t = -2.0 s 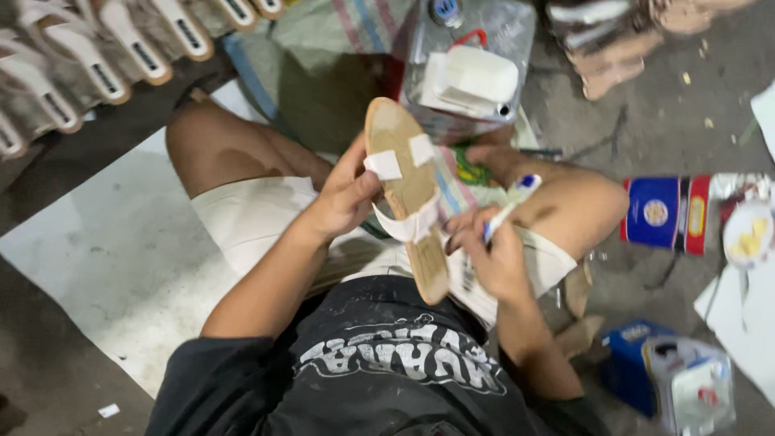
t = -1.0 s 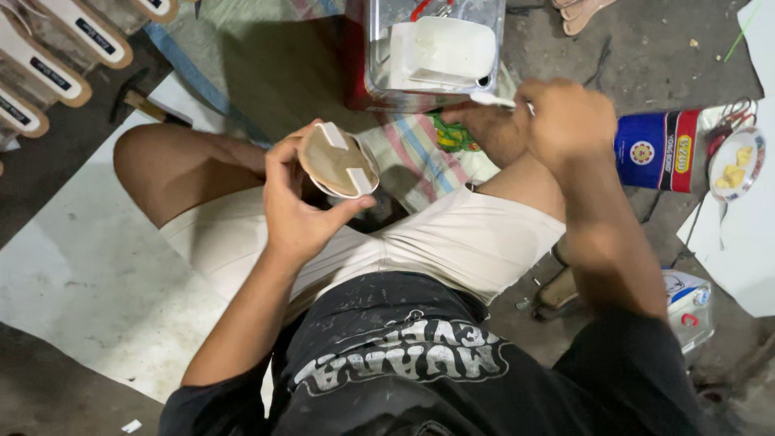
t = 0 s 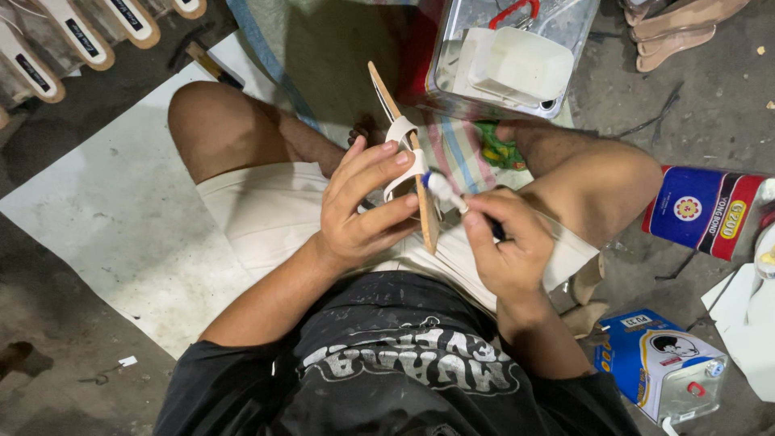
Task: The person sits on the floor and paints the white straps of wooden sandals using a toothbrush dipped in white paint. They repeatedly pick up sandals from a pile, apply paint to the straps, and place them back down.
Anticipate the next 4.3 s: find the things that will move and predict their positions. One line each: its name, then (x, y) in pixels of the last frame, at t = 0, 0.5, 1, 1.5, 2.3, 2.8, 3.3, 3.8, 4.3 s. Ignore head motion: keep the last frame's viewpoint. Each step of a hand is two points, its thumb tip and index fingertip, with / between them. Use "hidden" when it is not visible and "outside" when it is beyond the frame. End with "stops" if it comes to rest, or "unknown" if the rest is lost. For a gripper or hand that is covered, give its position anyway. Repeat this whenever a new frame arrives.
tan sandal with white straps: (407, 155) (420, 181) (436, 208) (436, 218) (425, 221) (422, 220) (384, 189) (403, 217) (415, 207)
white and blue toothbrush: (465, 207) (466, 222) (478, 210) (487, 216) (477, 213) (484, 221) (466, 197) (522, 60) (489, 190)
left hand: (426, 219)/(411, 194) (433, 239)/(411, 178) (439, 271)/(429, 177) (431, 266)/(433, 162) (407, 204)/(426, 139) (397, 200)/(420, 136) (334, 124)/(395, 119) (379, 179)/(393, 139) (402, 210)/(392, 131)
right hand: (471, 215)/(473, 204) (467, 222)/(472, 210) (481, 211)/(487, 199) (487, 216)/(493, 201) (481, 212)/(489, 203) (494, 220)/(499, 212) (490, 190)/(493, 181) (529, 61)/(533, 50) (496, 188)/(496, 175)

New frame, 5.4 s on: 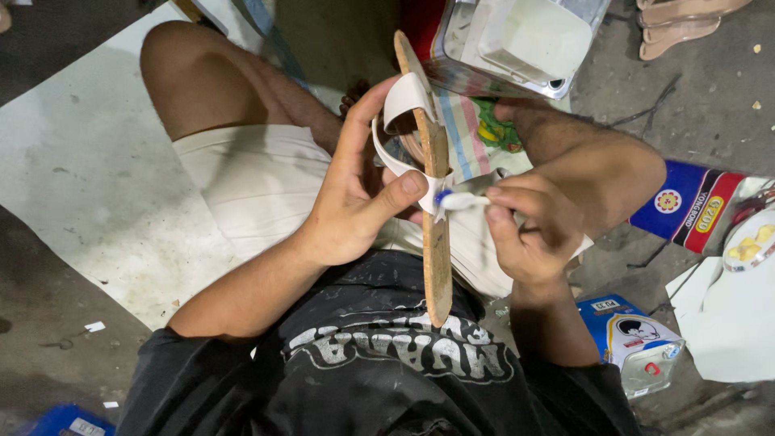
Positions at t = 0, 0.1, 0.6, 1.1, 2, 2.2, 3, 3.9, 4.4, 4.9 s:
tan sandal with white straps: (426, 176) (424, 171) (422, 159) (408, 143) (429, 187) (433, 190) (406, 162) (404, 164) (414, 162) (414, 149)
white and blue toothbrush: (484, 202) (478, 208) (483, 206) (512, 282) (495, 216) (486, 219) hidden (502, 175) (448, 206) (460, 222)
left hand: (420, 181)/(388, 92) (412, 176)/(378, 86) (418, 176)/(370, 85) (383, 123)/(348, 52) (432, 170)/(427, 189) (432, 175)/(437, 211) (419, 158)/(397, 151) (417, 172)/(394, 164) (418, 165)/(404, 169) (415, 153)/(406, 137)
right hand: (489, 206)/(495, 197) (485, 210)/(491, 200) (491, 209)/(495, 199) (456, 271)/(483, 240) (494, 227)/(508, 206) (489, 227)/(496, 212) (540, 179)/(544, 177) (507, 182)/(510, 164) (454, 212)/(459, 198) (459, 227)/(471, 214)

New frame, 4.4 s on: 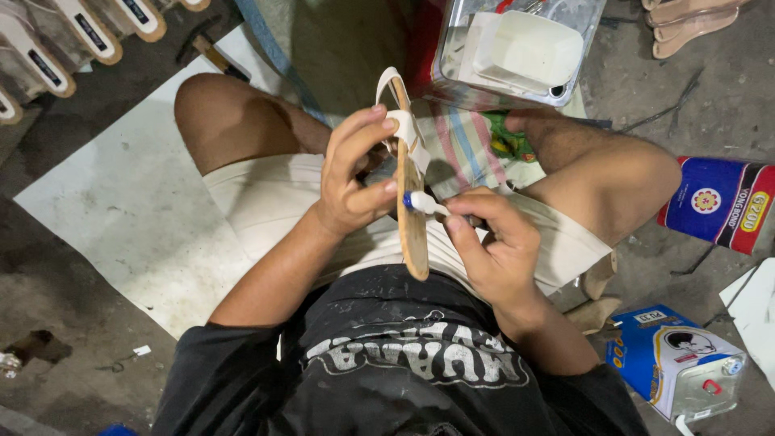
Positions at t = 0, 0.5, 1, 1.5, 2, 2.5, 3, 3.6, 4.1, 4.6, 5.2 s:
tan sandal with white straps: (407, 173) (410, 159) (443, 186) (442, 204) (443, 198) (413, 176) (398, 152) (425, 165) (413, 152) (418, 153) (414, 145)
white and blue toothbrush: (446, 212) (457, 226) (501, 156) (500, 164) (487, 194) (562, 120) (592, 68) (471, 172) (469, 190) (456, 217) (449, 234)
left hand: (415, 176)/(394, 179) (411, 165)/(392, 150) (427, 232)/(436, 166) (419, 246)/(441, 162) (413, 233)/(436, 148) (394, 183)/(412, 156) (378, 166)/(396, 174) (407, 193)/(421, 206) (398, 181)/(418, 190) (398, 178)/(418, 187) (387, 160)/(411, 167)
right hand: (452, 217)/(455, 203) (457, 231)/(466, 216) (497, 169)/(509, 153) (500, 170)/(510, 157) (491, 200)/(500, 187) (549, 130)/(553, 109) (569, 71)/(569, 60) (479, 180)/(485, 171) (477, 195)/(482, 187) (456, 216)/(465, 208) (453, 228)/(461, 219)

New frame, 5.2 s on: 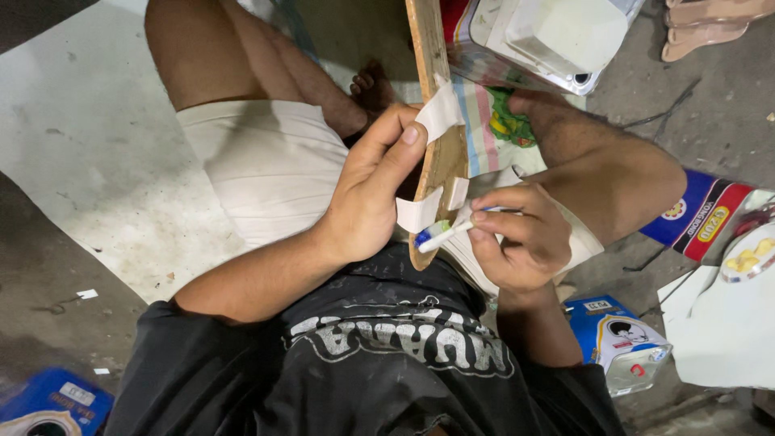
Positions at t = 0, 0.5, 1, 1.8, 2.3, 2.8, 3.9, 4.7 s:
tan sandal with white straps: (438, 121) (382, 112) (481, 124) hidden hidden outside hidden hidden
white and blue toothbrush: (465, 225) (537, 117) (629, 47) (762, 130) outside outside (575, 147) (567, 114)
tan sandal with white straps: hidden hidden hidden hidden hidden hidden (503, 44) (395, 172)
left hand: (416, 136)/(438, 147) (409, 154)/(433, 83) (400, 41)/outside unknown
right hand: (469, 219)/(481, 212) (496, 172)/(495, 113) (539, 113)/(557, 77) (685, 137)/(699, 132) (720, 145)/(739, 133) (720, 151)/(742, 135) (505, 166)/(533, 163) (569, 132)/(582, 120)

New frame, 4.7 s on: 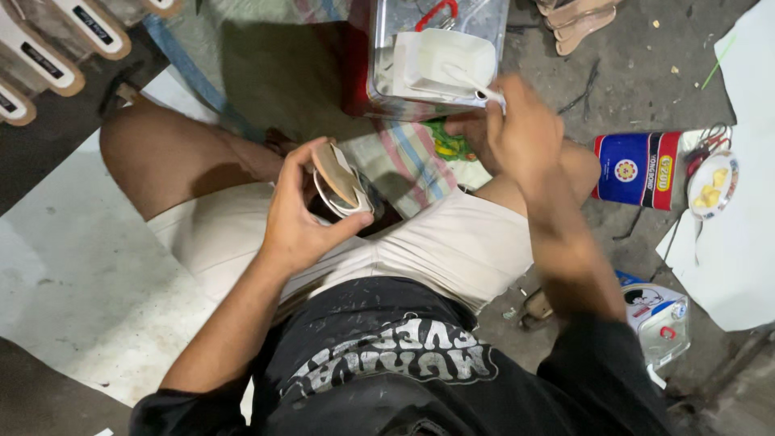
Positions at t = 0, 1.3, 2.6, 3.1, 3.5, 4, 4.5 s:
white and blue toothbrush: (484, 90) (430, 195) (436, 203) (448, 207) (450, 212) (440, 197) (449, 198)
tan sandal with white straps: (341, 182) (354, 151) (397, 208) (403, 219) (401, 230) (391, 216) (387, 214)
left hand: (366, 218)/(322, 140) (385, 203)/(375, 201) (408, 271)/(381, 182) (409, 288)/(388, 169) (400, 285)/(386, 157) (373, 223)/(370, 145) (369, 206)/(368, 130)
right hand: (493, 104)/(499, 90) (432, 202)/(435, 188) (437, 206)/(442, 190) (447, 211)/(453, 194) (454, 215)/(455, 193) (444, 198)/(452, 186) (466, 200)/(467, 188)

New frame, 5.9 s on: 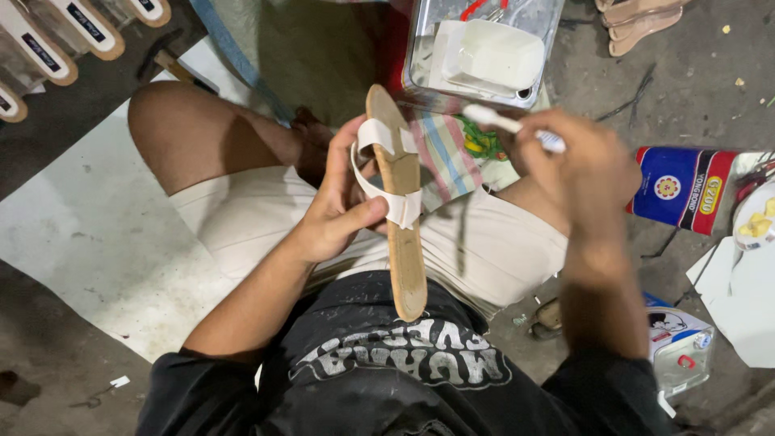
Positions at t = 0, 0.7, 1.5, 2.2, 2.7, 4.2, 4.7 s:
white and blue toothbrush: (515, 126) (462, 197) (464, 223) (464, 207) (486, 300) (507, 150) (433, 207)
tan sandal with white straps: (397, 200) (412, 208) (388, 177) (391, 174) (398, 166) (368, 178) (394, 198)
left hand: (383, 204)/(365, 116) (398, 220)/(379, 125) (387, 188)/(323, 112) (392, 190)/(329, 114) (368, 140)/(334, 89) (393, 177)/(350, 161) (406, 194)/(381, 196)
right hand: (523, 138)/(530, 126) (463, 200)/(469, 189) (466, 219)/(469, 209) (471, 210)/(476, 201) (454, 250)/(481, 242) (510, 157)/(508, 139) (438, 212)/(438, 199)

